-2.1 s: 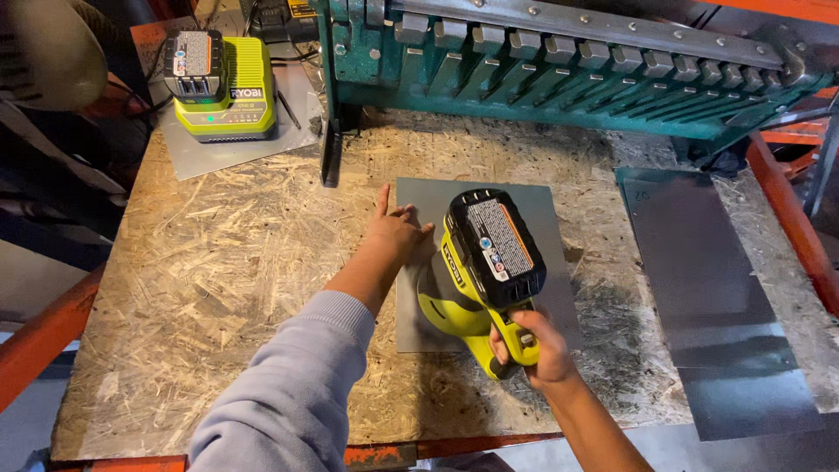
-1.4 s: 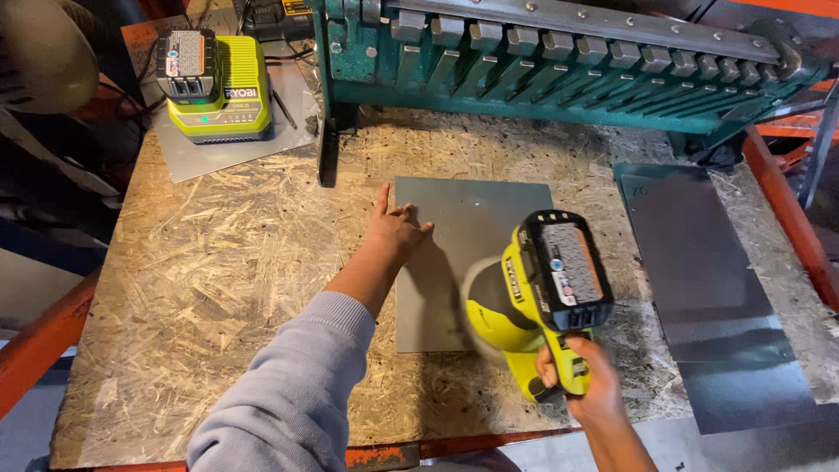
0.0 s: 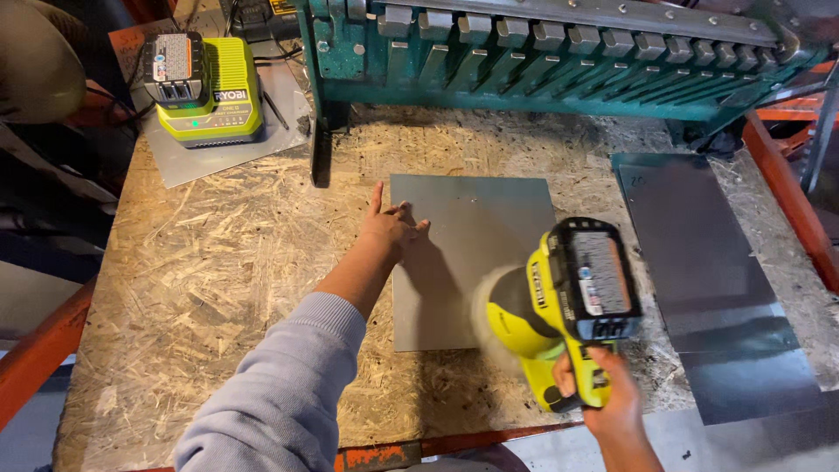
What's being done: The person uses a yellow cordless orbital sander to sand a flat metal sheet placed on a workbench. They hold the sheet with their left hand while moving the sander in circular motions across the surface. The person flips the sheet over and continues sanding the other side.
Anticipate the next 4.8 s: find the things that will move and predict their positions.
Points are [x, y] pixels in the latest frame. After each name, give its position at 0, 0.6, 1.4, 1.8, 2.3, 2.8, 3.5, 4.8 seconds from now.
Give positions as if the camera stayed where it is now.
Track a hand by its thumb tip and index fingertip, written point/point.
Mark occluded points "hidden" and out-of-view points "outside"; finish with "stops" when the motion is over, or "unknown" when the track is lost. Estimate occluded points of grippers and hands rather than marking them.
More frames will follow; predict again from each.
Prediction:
yellow cordless orbital sander: [561, 309] [492, 308] [469, 275] [488, 255] [557, 257] [616, 283] [627, 291] [600, 283]
left hand: [407, 250]/[428, 225] [417, 245]/[429, 225] [419, 253]/[428, 225] [402, 238]/[429, 223] [400, 238]/[431, 223] [407, 233]/[432, 224] [406, 274]/[426, 226] [413, 283]/[426, 225]
right hand: [593, 352]/[568, 368] [523, 355]/[502, 360] [496, 312]/[481, 324] [515, 283]/[500, 299] [579, 282]/[563, 284] [645, 307]/[613, 319] [656, 322]/[631, 327] [628, 312]/[609, 318]

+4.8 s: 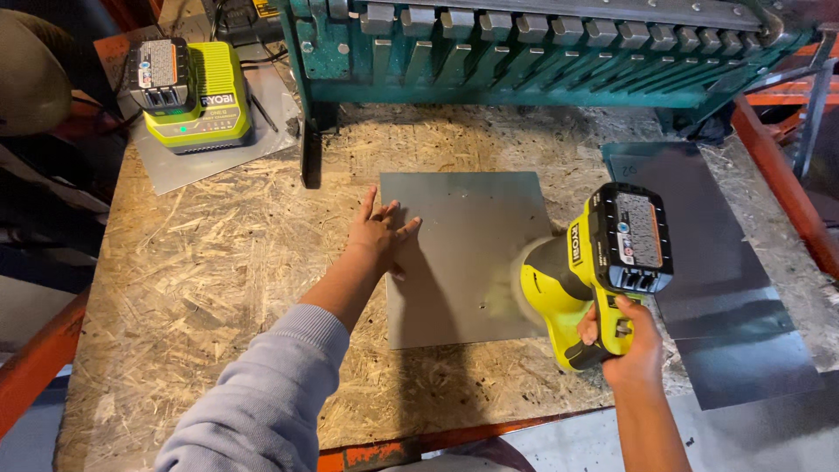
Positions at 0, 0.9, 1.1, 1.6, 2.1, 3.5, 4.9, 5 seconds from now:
yellow cordless orbital sander: [593, 273] [604, 280] [619, 284] [626, 294] [568, 305] [540, 264] [524, 218] [517, 213]
left hand: [408, 280]/[419, 222] [409, 280]/[419, 222] [409, 280]/[419, 222] [411, 279]/[419, 223] [409, 281]/[419, 223] [403, 278]/[420, 224] [405, 274]/[410, 217] [400, 262]/[410, 217]
right hand: [620, 300]/[603, 307] [633, 308]/[616, 313] [650, 313]/[622, 322] [658, 321]/[631, 334] [599, 342]/[583, 351] [568, 286]/[542, 306] [548, 225]/[531, 240] [538, 222]/[520, 238]

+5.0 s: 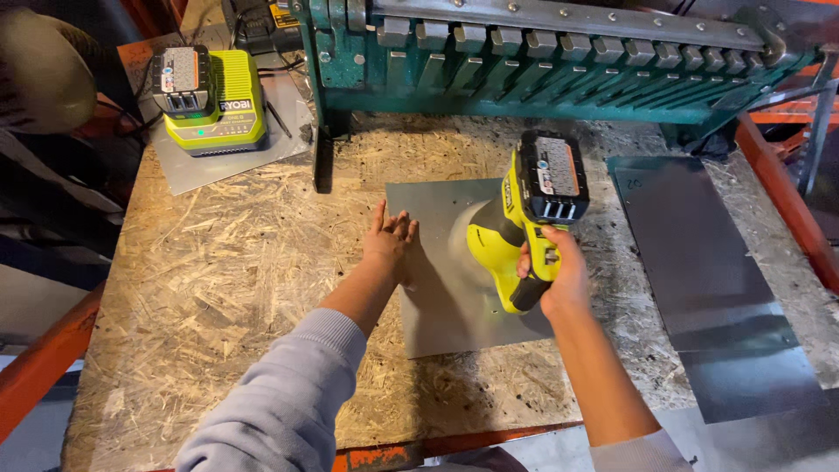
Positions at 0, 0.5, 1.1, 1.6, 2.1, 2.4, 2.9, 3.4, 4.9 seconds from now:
yellow cordless orbital sander: [524, 220] [507, 209] [526, 196] [545, 196] [575, 203] [548, 208] [530, 195] [523, 190] [544, 183]
left hand: [408, 266]/[419, 222] [405, 262]/[416, 223] [405, 260]/[421, 221] [404, 259]/[420, 220] [411, 271]/[420, 220] [409, 253]/[425, 221] [406, 271]/[420, 221] [414, 288]/[418, 230] [408, 286]/[415, 227]
right hand: [546, 229]/[527, 244] [523, 219]/[505, 236] [541, 200]/[528, 217] [561, 200]/[546, 214] [597, 203]/[574, 218] [567, 213]/[552, 225] [546, 199]/[529, 215] [533, 197]/[513, 214] [548, 183]/[523, 200]

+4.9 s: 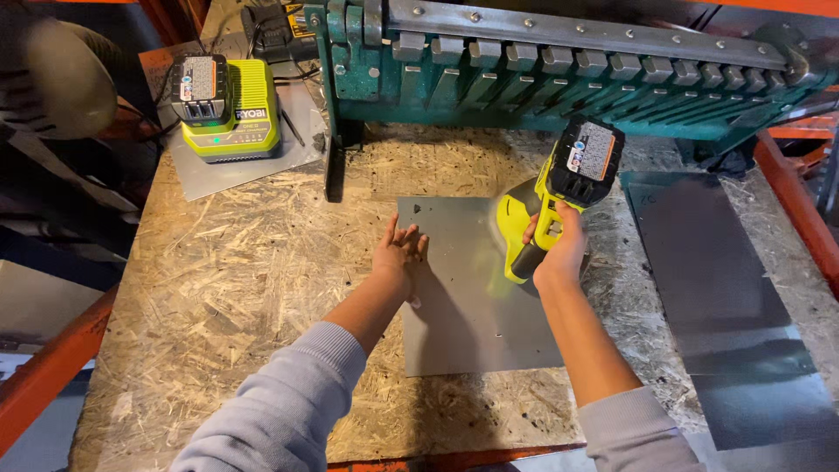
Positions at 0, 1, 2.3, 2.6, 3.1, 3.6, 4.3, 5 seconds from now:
yellow cordless orbital sander: [556, 201] [530, 215] [520, 232] [524, 238] [504, 239] [564, 251] [581, 232] [549, 220]
left hand: [415, 299]/[424, 240] [416, 304]/[426, 238] [419, 298]/[426, 243] [420, 278]/[428, 242] [418, 281]/[428, 239] [412, 273]/[427, 238] [419, 309]/[424, 241] [421, 307]/[425, 241]
right hand: [560, 201]/[534, 217] [538, 223]/[519, 238] [535, 242]/[515, 260] [541, 248]/[521, 264] [519, 250]/[505, 266] [581, 263]/[570, 271] [603, 235]/[577, 250] [569, 226]/[545, 242]

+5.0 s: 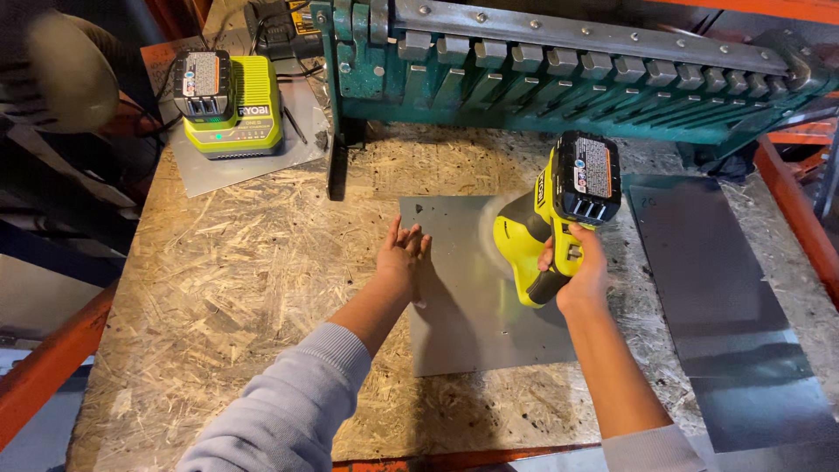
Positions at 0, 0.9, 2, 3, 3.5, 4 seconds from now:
left hand: [424, 304]/[428, 238] [418, 303]/[426, 239] [414, 283]/[431, 238] [422, 305]/[427, 238] stops
right hand: [573, 225]/[549, 241] [564, 210]/[549, 224] [557, 230]/[534, 246] [564, 225]/[542, 240] stops

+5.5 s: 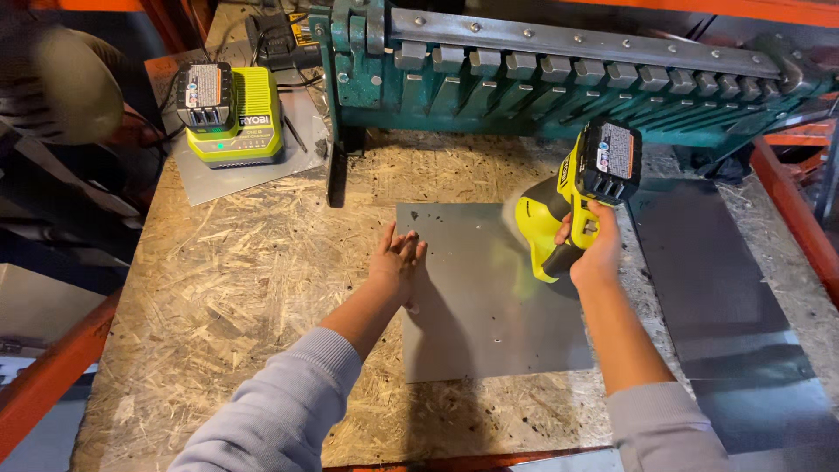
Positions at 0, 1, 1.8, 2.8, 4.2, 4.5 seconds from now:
yellow cordless orbital sander: [574, 202] [554, 227] [586, 266] [560, 271] [590, 231] [602, 239]
right hand: [594, 202]/[568, 217] [572, 232]/[551, 249] [609, 277]/[583, 293] [583, 286]/[557, 303] [608, 237]/[595, 245] [623, 245]/[598, 256]

